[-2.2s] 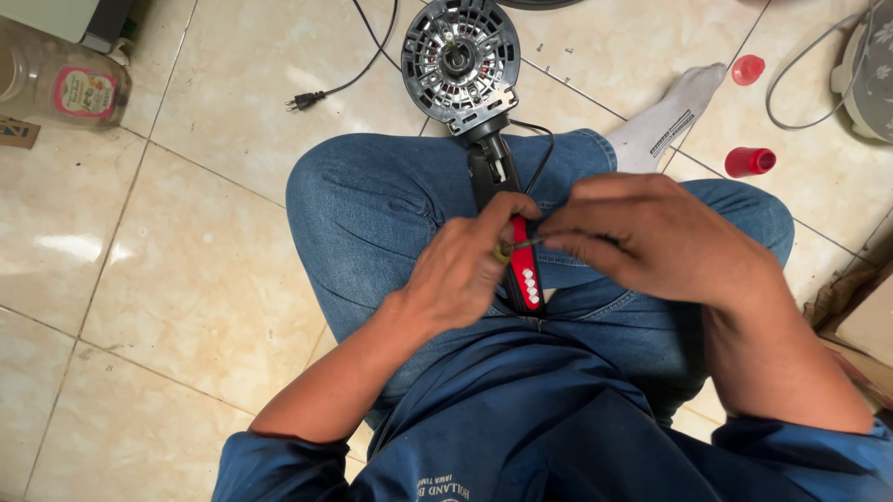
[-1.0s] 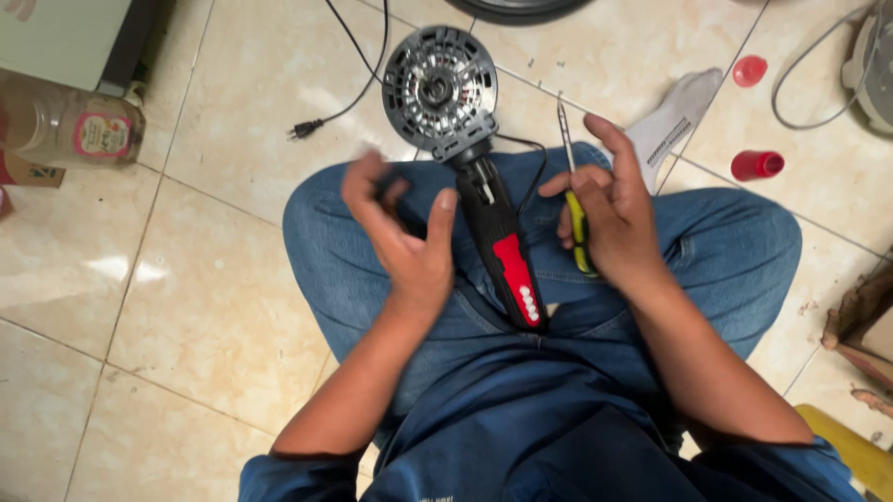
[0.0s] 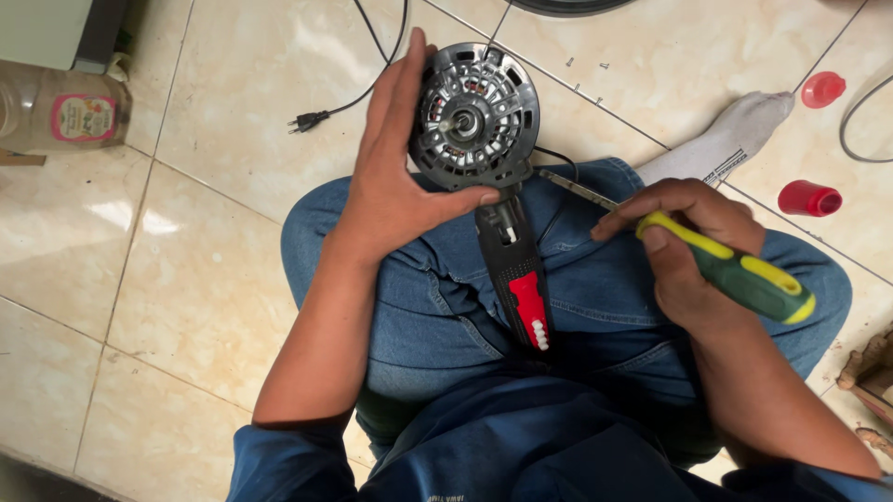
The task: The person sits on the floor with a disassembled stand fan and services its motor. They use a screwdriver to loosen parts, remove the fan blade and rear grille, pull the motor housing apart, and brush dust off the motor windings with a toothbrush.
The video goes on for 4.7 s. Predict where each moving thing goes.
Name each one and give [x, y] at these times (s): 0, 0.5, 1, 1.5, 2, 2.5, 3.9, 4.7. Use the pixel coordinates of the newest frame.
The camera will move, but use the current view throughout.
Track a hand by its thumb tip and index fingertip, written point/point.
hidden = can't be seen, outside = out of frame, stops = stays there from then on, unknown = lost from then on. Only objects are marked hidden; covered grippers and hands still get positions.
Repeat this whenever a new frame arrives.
black fan motor head with neck and red switch panel: [480, 146] [477, 151] [482, 147] [468, 142] [462, 128] [464, 129] [473, 147] [459, 142]
green and yellow screwdriver: [670, 231] [656, 225] [704, 182] [631, 218] [598, 194] [632, 188] [560, 157] [592, 226]
left hand: [499, 203]/[417, 41] [460, 210]/[414, 60] [464, 199]/[403, 49] [468, 178]/[384, 40] [460, 170]/[402, 41] [483, 159]/[396, 30] [491, 195]/[411, 44] [475, 190]/[407, 36]
right hand: [646, 222]/[629, 211] [613, 220]/[605, 206] [686, 172]/[650, 179] [611, 208]/[589, 194] [584, 194]/[573, 174] [620, 188]/[606, 167] [572, 148]/[540, 145] [568, 223]/[558, 201]

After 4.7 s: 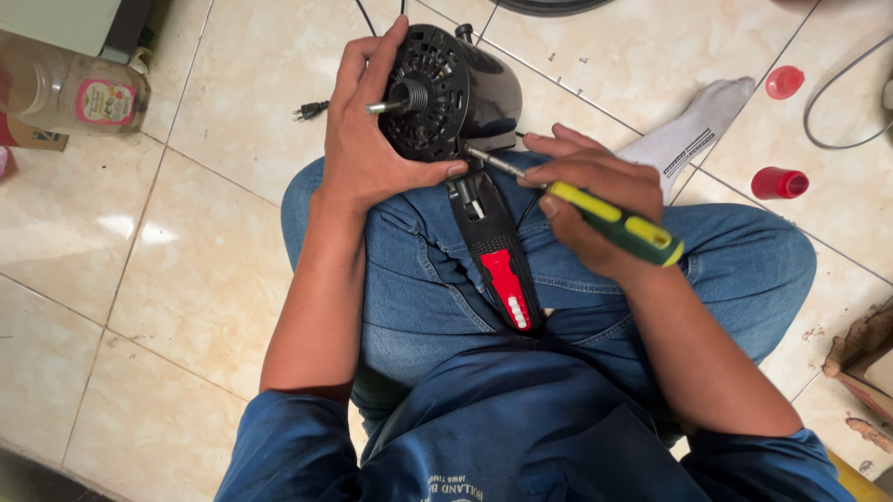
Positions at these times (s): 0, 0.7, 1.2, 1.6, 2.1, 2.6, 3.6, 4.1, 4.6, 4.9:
black fan motor head with neck and red switch panel: [449, 123] [466, 105] [486, 94] [492, 98] [500, 89] [500, 89] [494, 139] [518, 170] [519, 166] [531, 162]
green and yellow screwdriver: [572, 198] [544, 242] [442, 245] [424, 215] [449, 212] [607, 110] [598, 33] [574, 111] [606, 103] [611, 94]
left hand: [464, 171]/[403, 23] [423, 106]/[406, 71] [424, 110]/[420, 74] [437, 157]/[438, 109] [457, 142]/[443, 102] [550, 117]/outside [509, 187]/[412, 21] [520, 222]/[479, 92] [533, 200]/[501, 85] [538, 199]/[512, 82]
right hand: [549, 196]/[540, 175] [514, 242]/[517, 226] [451, 281]/[432, 224] [443, 249]/[417, 186] [446, 215]/[443, 179] [604, 64]/[582, 108] [540, 63]/[586, 67] [578, 101]/[623, 84] [641, 100]/[697, 77] [646, 92]/[718, 61]

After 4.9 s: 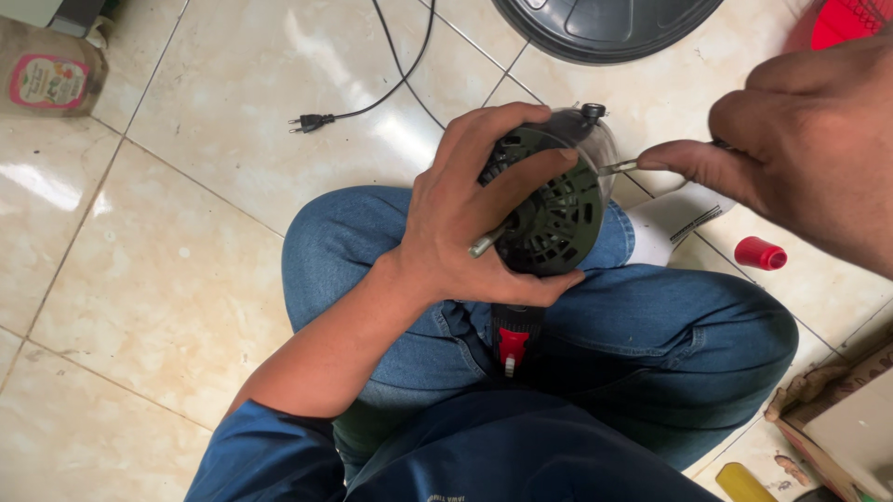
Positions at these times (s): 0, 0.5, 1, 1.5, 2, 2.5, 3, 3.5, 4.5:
black fan motor head with neck and red switch panel: [551, 218] [559, 216] [562, 215] [567, 215] [572, 214] [574, 219] [574, 216] [577, 215] [582, 180]
green and yellow screwdriver: [642, 165] [651, 162] [653, 162] [661, 140] [661, 157] [665, 163] [682, 178] [633, 153] [693, 156]
left hand: [568, 270]/[571, 159] [573, 271]/[576, 160] [573, 270]/[578, 160] [580, 261]/[588, 176] [582, 254]/[579, 179] [585, 251]/[562, 186] [585, 246]/[555, 190] [588, 246]/[553, 192] [529, 185]/[508, 162]
right hand: [679, 172]/[753, 157] [689, 176]/[773, 161] [695, 177]/[782, 165] [689, 151]/[775, 160] [610, 166]/[614, 154] [616, 167]/[608, 153] [615, 172]/[618, 175] [602, 173]/[626, 177] [631, 152]/[648, 135]

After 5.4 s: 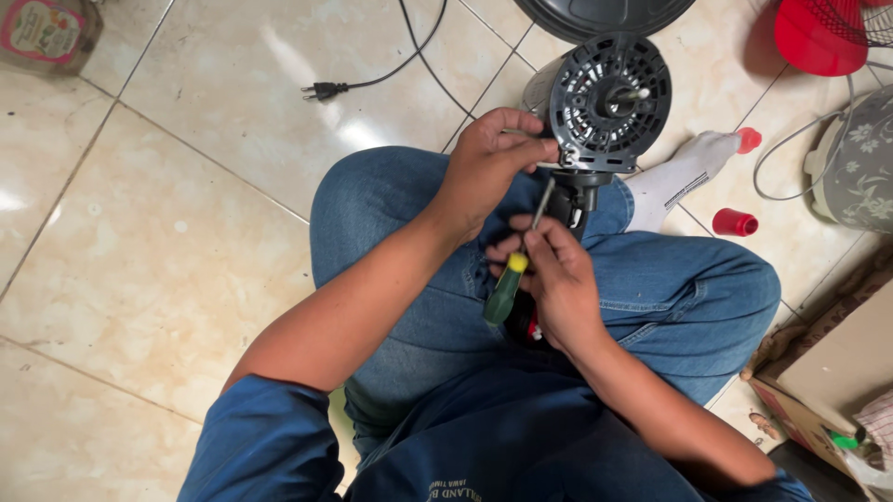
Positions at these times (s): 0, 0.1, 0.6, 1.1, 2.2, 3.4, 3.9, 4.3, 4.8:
black fan motor head with neck and red switch panel: [600, 123] [601, 122] [610, 119] [609, 124] [585, 124] [565, 117] [530, 107] [451, 304] [398, 376]
green and yellow screwdriver: [520, 255] [518, 245] [526, 239] [525, 240] [638, 202] [582, 232] [646, 224] [593, 257] [492, 256]
left hand: [549, 144]/[542, 127] [549, 142]/[545, 126] [559, 156]/[557, 132] [567, 155]/[559, 138] [523, 143]/[530, 146] [511, 46]/[552, 66] [332, 18]/[429, 26] [382, 287]/[466, 212] [314, 391]/[362, 302]
right hand: [533, 233]/[511, 226] [528, 219]/[507, 211] [546, 214]/[529, 211] [554, 214]/[534, 212] [629, 166]/[631, 166] [515, 236]/[565, 198] [613, 267]/[603, 194] [590, 327]/[549, 288] [503, 314]/[437, 286]

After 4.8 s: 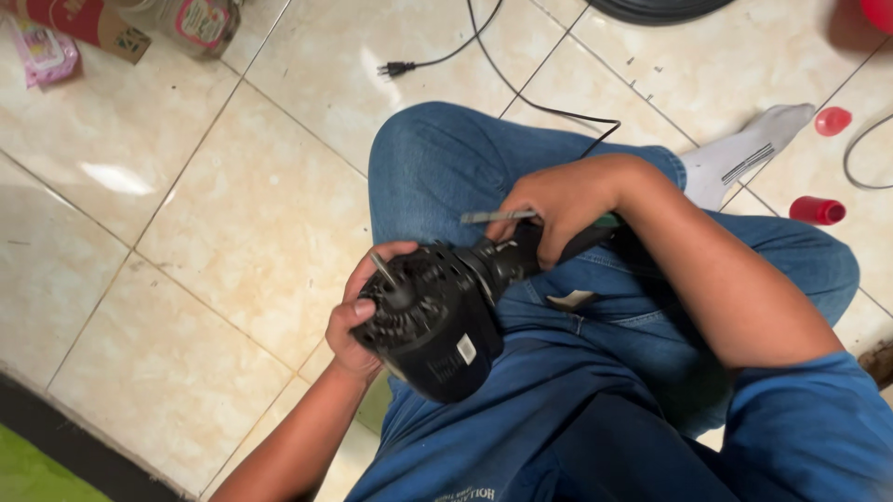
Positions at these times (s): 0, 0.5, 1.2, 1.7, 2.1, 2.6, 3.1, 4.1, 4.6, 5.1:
black fan motor head with neck and red switch panel: [440, 314] [438, 309] [440, 313] [446, 308] [447, 310] [444, 308] [446, 311] [449, 309] [449, 309] [449, 298]
green and yellow screwdriver: [537, 216] [509, 282] [514, 317] [499, 302] [498, 293] [526, 307] [498, 299] [521, 291] [501, 274] [525, 276]
left hand: [364, 303]/[415, 245] [362, 279]/[405, 253] [435, 310]/[428, 239] [445, 324]/[421, 242] [440, 317]/[424, 244] [431, 283]/[427, 243] [439, 300]/[432, 242] [439, 318]/[395, 215] [431, 300]/[389, 202] [455, 269]/[390, 200]
right hand: [544, 272]/[484, 243] [513, 286]/[488, 270] [499, 300]/[487, 296] [499, 304]/[495, 305] [501, 299]/[503, 296] [499, 285]/[501, 297] [497, 298]/[499, 309] [469, 347]/[496, 261] [452, 330]/[476, 253] [472, 312]/[483, 239]

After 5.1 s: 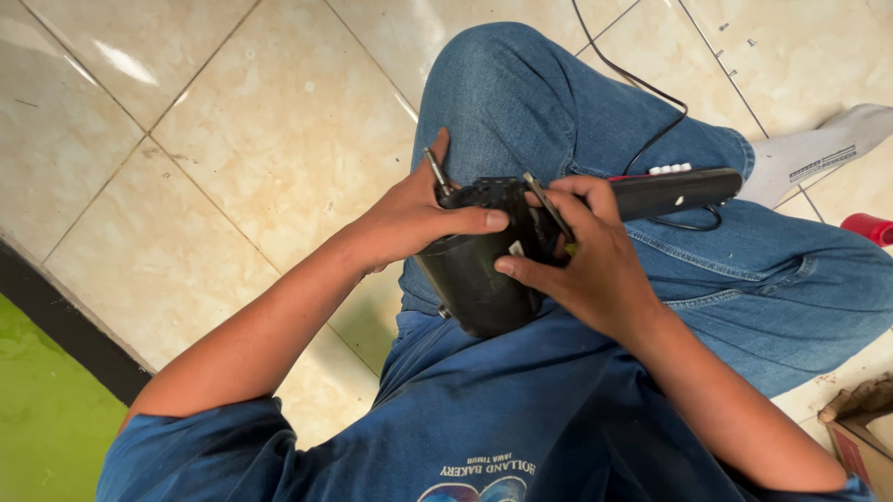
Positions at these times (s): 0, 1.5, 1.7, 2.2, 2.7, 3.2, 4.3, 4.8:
black fan motor head with neck and red switch panel: [481, 251] [498, 248] [501, 250] [499, 246] [523, 253] [506, 259] [494, 260] [499, 256]
green and yellow screwdriver: [569, 244] [524, 284] [524, 287] [520, 283] [660, 310] [575, 248] hidden [593, 268]
left hand: [497, 222]/[435, 137] [490, 273]/[491, 206] [490, 282]/[489, 200] [488, 262]/[484, 203] [519, 334]/[518, 208] [517, 337]/[520, 210] [505, 309]/[497, 198] [504, 318]/[491, 199]
right hand: [506, 270]/[533, 196] [520, 295]/[515, 277] [523, 299]/[522, 291] [516, 289]/[518, 283] [587, 319]/[629, 319] [524, 308]/[536, 289] [525, 296]/[497, 254] [529, 297]/[510, 259]

